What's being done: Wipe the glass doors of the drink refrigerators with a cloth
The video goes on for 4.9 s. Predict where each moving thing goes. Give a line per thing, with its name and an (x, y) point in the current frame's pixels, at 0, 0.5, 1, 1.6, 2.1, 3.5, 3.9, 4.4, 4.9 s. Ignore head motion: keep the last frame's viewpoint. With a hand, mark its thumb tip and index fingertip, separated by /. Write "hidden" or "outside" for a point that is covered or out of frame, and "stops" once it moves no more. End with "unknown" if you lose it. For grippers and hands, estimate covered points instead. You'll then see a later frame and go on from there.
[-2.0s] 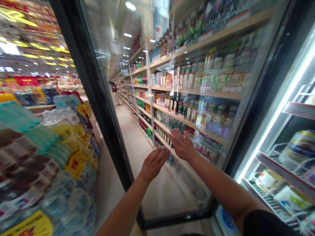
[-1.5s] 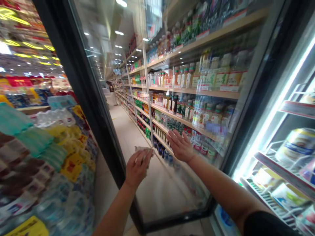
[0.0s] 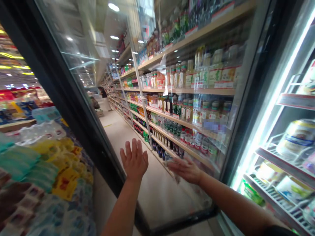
beige cleaning cloth: (175, 168) (200, 150) (212, 147) (192, 168) (180, 170) (165, 160) (208, 136) (189, 137) (151, 163)
left hand: (145, 150)/(140, 139) (145, 148)/(139, 138) (145, 148)/(139, 138) (146, 148)/(140, 137) (146, 147)/(140, 136) (139, 160)/(133, 151) stops
right hand: (178, 165)/(169, 164) (199, 153)/(193, 146) (215, 151)/(225, 142) (196, 166)/(188, 160) (183, 169)/(173, 167) (168, 168)/(159, 166) (204, 144)/(203, 133) (190, 137)/(187, 125) (156, 167)/(145, 164)

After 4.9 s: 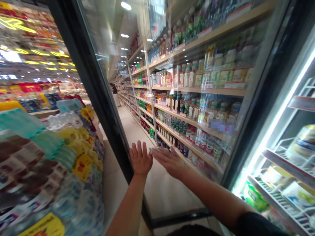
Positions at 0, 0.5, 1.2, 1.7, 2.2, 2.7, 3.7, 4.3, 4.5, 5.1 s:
beige cleaning cloth: (158, 153) (220, 150) (212, 140) (214, 145) (216, 151) (192, 143) (172, 132) (154, 147) (174, 124) (184, 148)
black-framed glass refrigerator door: (175, 106) (169, 106) (166, 105) (166, 105) (167, 106) (167, 104) (176, 102) (173, 107) stops
right hand: (163, 158)/(153, 153) (228, 146)/(241, 137) (214, 140)/(224, 129) (219, 143)/(230, 133) (221, 146)/(234, 139) (194, 145)/(194, 133) (170, 137)/(165, 127) (161, 146)/(151, 141) (172, 133)/(164, 123) (187, 148)/(182, 138)

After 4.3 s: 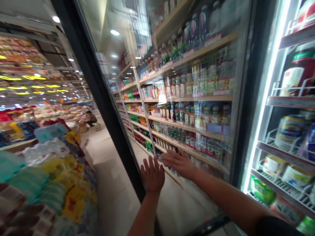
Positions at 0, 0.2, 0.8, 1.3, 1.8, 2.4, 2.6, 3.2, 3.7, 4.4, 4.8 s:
beige cleaning cloth: (166, 159) (182, 133) (194, 154) (198, 139) (203, 124) (168, 130) (163, 116) (214, 117) (226, 129) (212, 141) (218, 151)
black-framed glass refrigerator door: (175, 117) (175, 116) (174, 115) (167, 115) (166, 115) (165, 113) (164, 111) (163, 111) (164, 111) stops
right hand: (172, 157)/(162, 154) (181, 142)/(173, 134) (196, 153)/(190, 145) unknown

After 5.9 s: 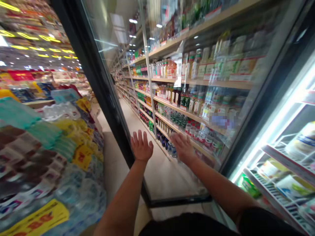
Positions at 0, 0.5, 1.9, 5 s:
beige cleaning cloth: (177, 143) (156, 159) (171, 161) hidden
black-framed glass refrigerator door: (176, 98) (176, 100) (169, 98) (170, 99)
left hand: (151, 141)/(145, 132) (141, 144)/(144, 132) (151, 149)/(149, 139) (152, 145)/(150, 135)
right hand: (177, 147)/(170, 140) (158, 158)/(148, 156) (175, 162)/(167, 157) unknown

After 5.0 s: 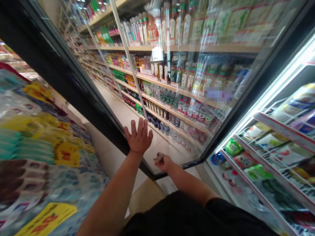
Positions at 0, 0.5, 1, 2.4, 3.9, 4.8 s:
beige cleaning cloth: hidden hidden hidden (169, 128) (221, 101) (213, 91)
black-framed glass refrigerator door: (165, 72) (162, 70) (162, 68) (159, 64) (159, 63) (162, 63)

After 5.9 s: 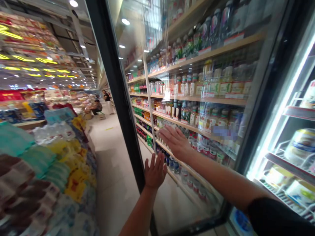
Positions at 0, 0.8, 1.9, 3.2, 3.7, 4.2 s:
beige cleaning cloth: (167, 136) (173, 146) (204, 161) (216, 131) (219, 134) (223, 138)
black-framed glass refrigerator door: (186, 114) (186, 114) (177, 112) (177, 106) (183, 110) (193, 112)
left hand: (165, 162)/(164, 154) (160, 173)/(161, 165) (161, 166)/(161, 159) (156, 165)/(158, 159) (159, 171)/(158, 160) (160, 171)/(160, 162)
right hand: (169, 138)/(158, 131) (172, 156)/(165, 149) (203, 161)/(198, 152) (216, 131)/(218, 119) unknown

